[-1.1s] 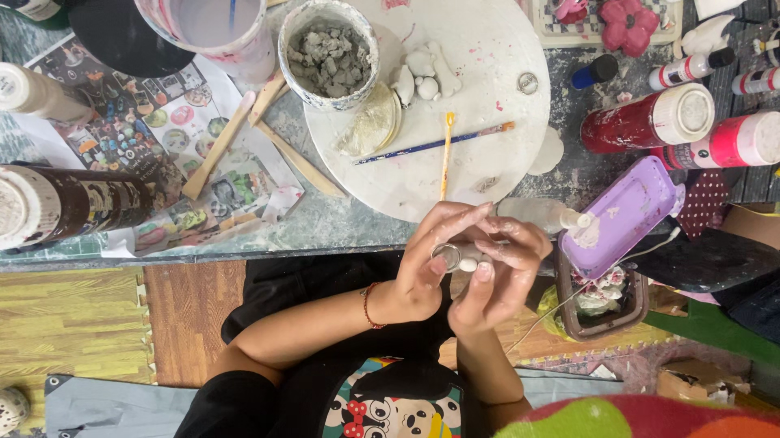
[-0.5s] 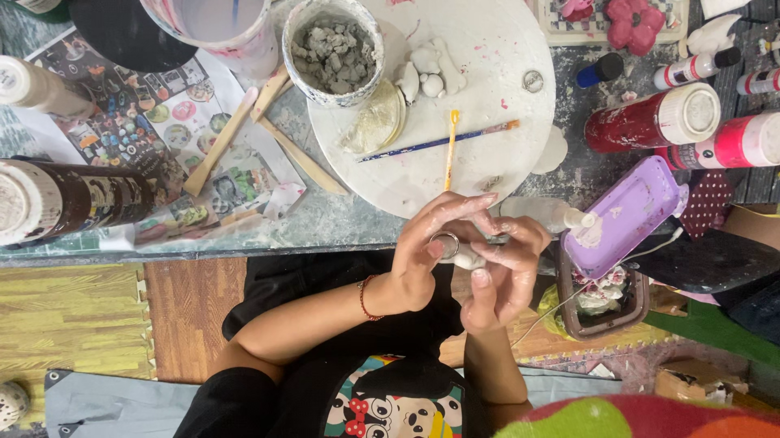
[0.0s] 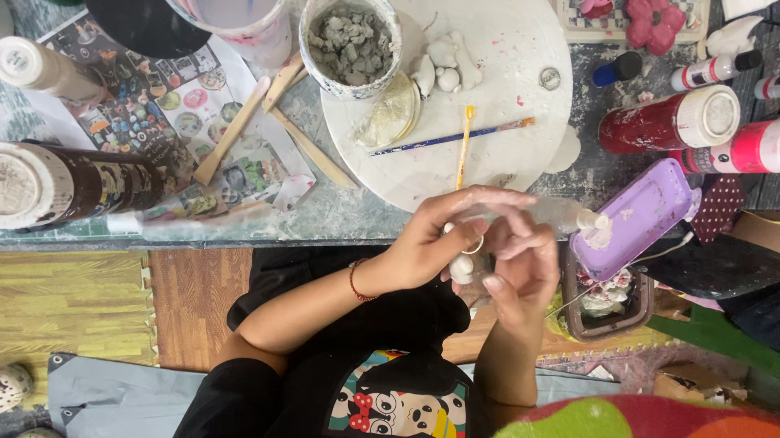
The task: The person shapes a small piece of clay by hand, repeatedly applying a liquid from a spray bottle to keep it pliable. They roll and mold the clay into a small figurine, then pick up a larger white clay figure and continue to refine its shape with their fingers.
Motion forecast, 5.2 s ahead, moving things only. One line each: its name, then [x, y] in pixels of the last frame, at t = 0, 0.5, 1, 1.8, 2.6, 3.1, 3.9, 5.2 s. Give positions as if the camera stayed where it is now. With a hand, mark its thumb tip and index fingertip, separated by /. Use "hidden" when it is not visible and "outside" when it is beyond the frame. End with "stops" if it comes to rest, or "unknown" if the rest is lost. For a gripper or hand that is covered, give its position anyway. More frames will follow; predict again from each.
small white clay figurine with metal ring: [463, 262] [461, 272] [458, 280] [462, 286] [459, 286] [461, 288] [480, 229] [470, 239]
clear spray bottle with white nozzle: [561, 215] [561, 215] [561, 215] [561, 215] [561, 215] [561, 215] [540, 265] [536, 258]
left hand: [477, 225]/[517, 202] [500, 245]/[525, 254] [507, 257]/[528, 264] [505, 266]/[528, 269] [502, 255]/[527, 256] [502, 260]/[523, 264] [492, 168]/[531, 170] [497, 190]/[536, 189]
right hand: [488, 275]/[510, 249] [469, 288]/[514, 197] [464, 293]/[521, 213] [471, 306]/[527, 215] [463, 314]/[529, 212] [463, 315]/[532, 217] [536, 283]/[590, 219] [524, 241]/[582, 238]

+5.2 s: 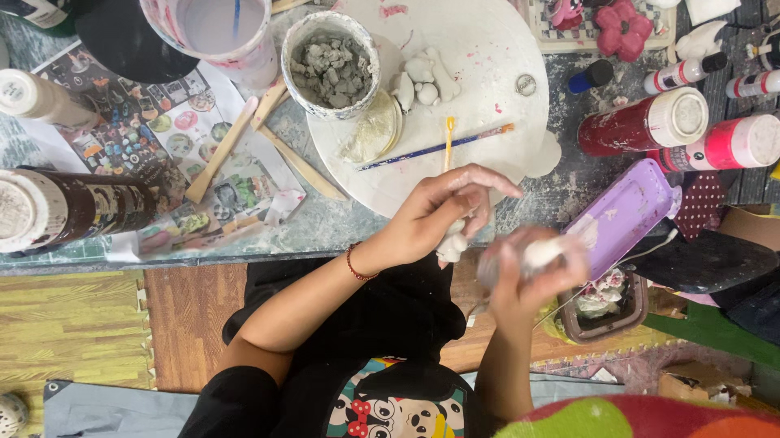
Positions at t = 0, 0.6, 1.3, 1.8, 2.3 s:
small white clay figurine with metal ring: [452, 243] [440, 240] [420, 223] [397, 193] [396, 200]
clear spray bottle with white nozzle: [518, 259] [534, 219] stops
blue paintbrush: [438, 146] [438, 146] [438, 146] [451, 130] [559, 60]
left hand: [475, 196]/[511, 193] [465, 199]/[501, 197] [425, 172]/[442, 176] [384, 129]/[403, 132] [394, 135]/[413, 146]
right hand: [507, 244]/[560, 238] [477, 312]/[475, 277] [475, 169]/[471, 142] [465, 142]/[469, 120] [601, 74]/[605, 59]

